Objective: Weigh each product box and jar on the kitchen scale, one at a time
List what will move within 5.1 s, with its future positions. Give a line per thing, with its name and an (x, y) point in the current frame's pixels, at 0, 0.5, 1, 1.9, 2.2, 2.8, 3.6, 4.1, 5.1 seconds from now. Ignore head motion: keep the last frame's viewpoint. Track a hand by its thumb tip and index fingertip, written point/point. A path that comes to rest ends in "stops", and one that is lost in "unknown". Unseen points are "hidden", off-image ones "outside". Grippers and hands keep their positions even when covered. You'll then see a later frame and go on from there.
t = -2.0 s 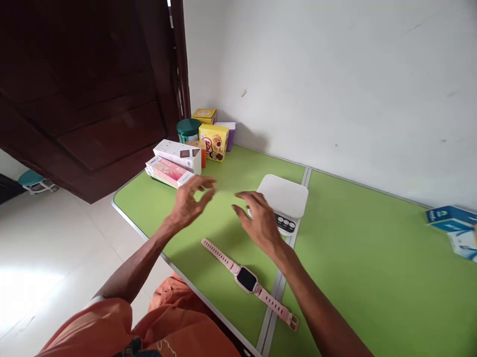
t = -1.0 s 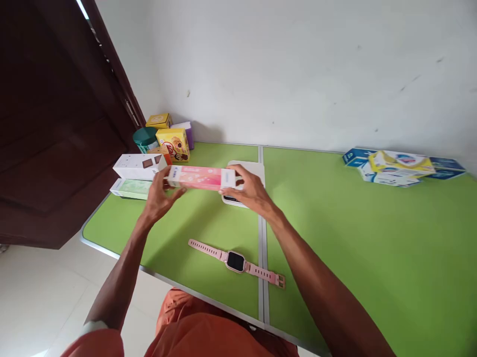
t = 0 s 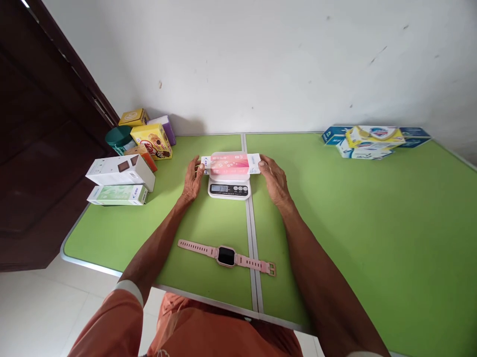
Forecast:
pink and white toothpaste box: (230, 164) (230, 164) (230, 164) (230, 164) (227, 162) (287, 145) (398, 116) (394, 128) (394, 128)
light green and white toothpaste box: (118, 195) (118, 195) (118, 195) (118, 195) (118, 195) (118, 195) (118, 195) (118, 195) (135, 195)
left hand: (203, 164)/(200, 157) (202, 166)/(202, 158) (203, 167)/(202, 159) (213, 171)/(200, 157) (212, 170)/(199, 157) (269, 153)/(252, 140) (367, 127)/(355, 113) (361, 164)/(343, 142) (99, 187)/(91, 184)
right hand: (259, 162)/(254, 156) (258, 163)/(249, 159) (258, 163)/(248, 160) (250, 166)/(251, 156) (246, 167)/(250, 153) (313, 153)/(313, 139) (431, 120)/(426, 122) (428, 155)/(444, 154) (138, 204)/(149, 183)

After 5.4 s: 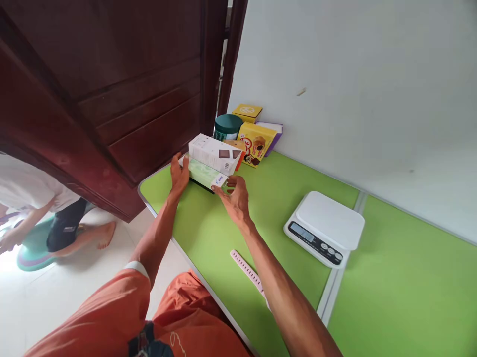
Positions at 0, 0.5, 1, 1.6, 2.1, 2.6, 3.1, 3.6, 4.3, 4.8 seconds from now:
light green and white toothpaste box: (204, 174) (216, 191) (322, 207) (333, 212) (337, 214) (336, 215) (337, 215) (336, 214) (351, 214) outside
left hand: (185, 154)/(182, 153) (203, 187)/(194, 172) (295, 203)/(288, 173) (314, 206)/(300, 181) (306, 193)/(300, 185) (306, 193)/(301, 187) (315, 206)/(307, 188) (313, 207)/(295, 178) (330, 211)/(310, 187) outside
right hand: (212, 185)/(227, 178) (230, 205)/(238, 194) (343, 234)/(362, 217) (357, 238)/(373, 224) (397, 248)/(374, 227) (395, 247)/(370, 227) (398, 249)/(372, 227) (399, 248)/(372, 227) (399, 246)/(393, 223) unknown

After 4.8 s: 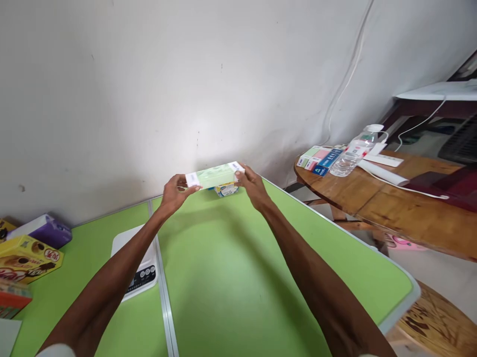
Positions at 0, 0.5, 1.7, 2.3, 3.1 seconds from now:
light green and white toothpaste box: (215, 176) (226, 167) (227, 172) stops
left hand: (201, 187)/(190, 180) (216, 175)/(208, 169) (213, 210)/(206, 196) outside outside
right hand: (234, 170)/(231, 163) (244, 161)/(243, 157) (234, 184)/(242, 170) outside/(33, 341) outside

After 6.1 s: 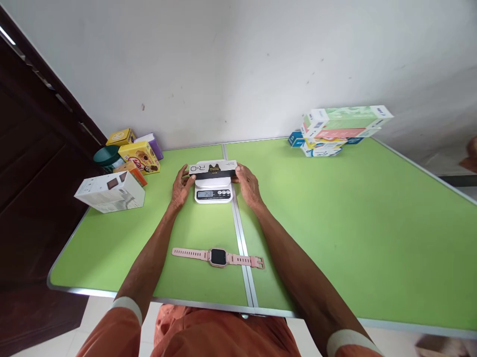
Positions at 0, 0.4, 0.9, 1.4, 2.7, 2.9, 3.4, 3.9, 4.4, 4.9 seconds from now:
black and silver toothpaste box: (213, 170) (212, 169) (228, 160) (336, 159) (336, 155) stops
large white product box: (111, 192) (111, 192) (111, 192) (111, 192) (111, 192) (111, 192) (116, 196) (119, 195) (159, 168) (213, 158)
left hand: (194, 175)/(187, 165) (200, 178)/(189, 164) (213, 166)/(203, 156) (305, 168)/(300, 158) (240, 216)/(237, 199) (179, 206)/(177, 199) (80, 195)/(74, 196) (111, 206)/(109, 194) (156, 189)/(148, 174) (202, 174)/(193, 161)

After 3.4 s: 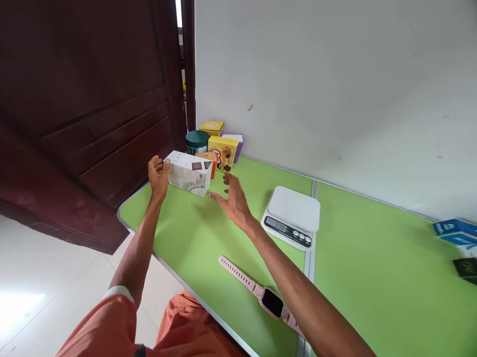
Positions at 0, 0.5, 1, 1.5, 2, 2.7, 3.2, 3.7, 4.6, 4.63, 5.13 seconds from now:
large white product box: (189, 173) (191, 173) (251, 171) (319, 191) (322, 193) (332, 194) (332, 194) (332, 194) (328, 189) (328, 188) (411, 199)
left hand: (168, 158)/(160, 156) (184, 180)/(182, 168) (239, 190)/(231, 170) (294, 201)/(282, 179) (283, 208)/(271, 185) (277, 199)/(267, 187) (277, 199)/(268, 189) (281, 200)/(268, 189) (288, 196)/(274, 182) (289, 196)/(275, 181) (348, 212)/(330, 181)

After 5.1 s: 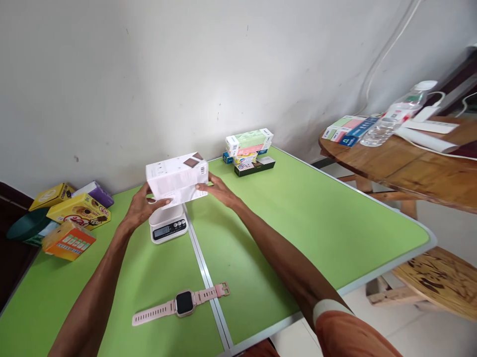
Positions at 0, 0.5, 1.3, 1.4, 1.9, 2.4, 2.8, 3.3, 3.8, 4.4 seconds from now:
large white product box: (177, 179) (273, 169) (276, 159) (277, 158) (235, 190) stops
small orange box: (69, 241) (69, 241) (69, 241) (69, 241) (69, 241) (69, 241) (76, 239) (85, 239) (96, 249) (158, 196)
left hand: (173, 201)/(161, 186) (257, 191)/(243, 176) (262, 182)/(247, 164) (264, 182)/(249, 164) (274, 207)/(260, 186) (141, 241)/(141, 241) (94, 240)/(52, 251) (97, 247)/(75, 247) (109, 259)/(103, 251) (163, 211)/(152, 197)
right hand: (195, 187)/(194, 178) (280, 177)/(276, 173) (281, 169)/(286, 163) (282, 169)/(287, 162) (278, 172)/(288, 176) (244, 203)/(245, 191) (112, 250)/(110, 234) (72, 256)/(82, 229) (106, 260)/(104, 240) (161, 207)/(161, 190)

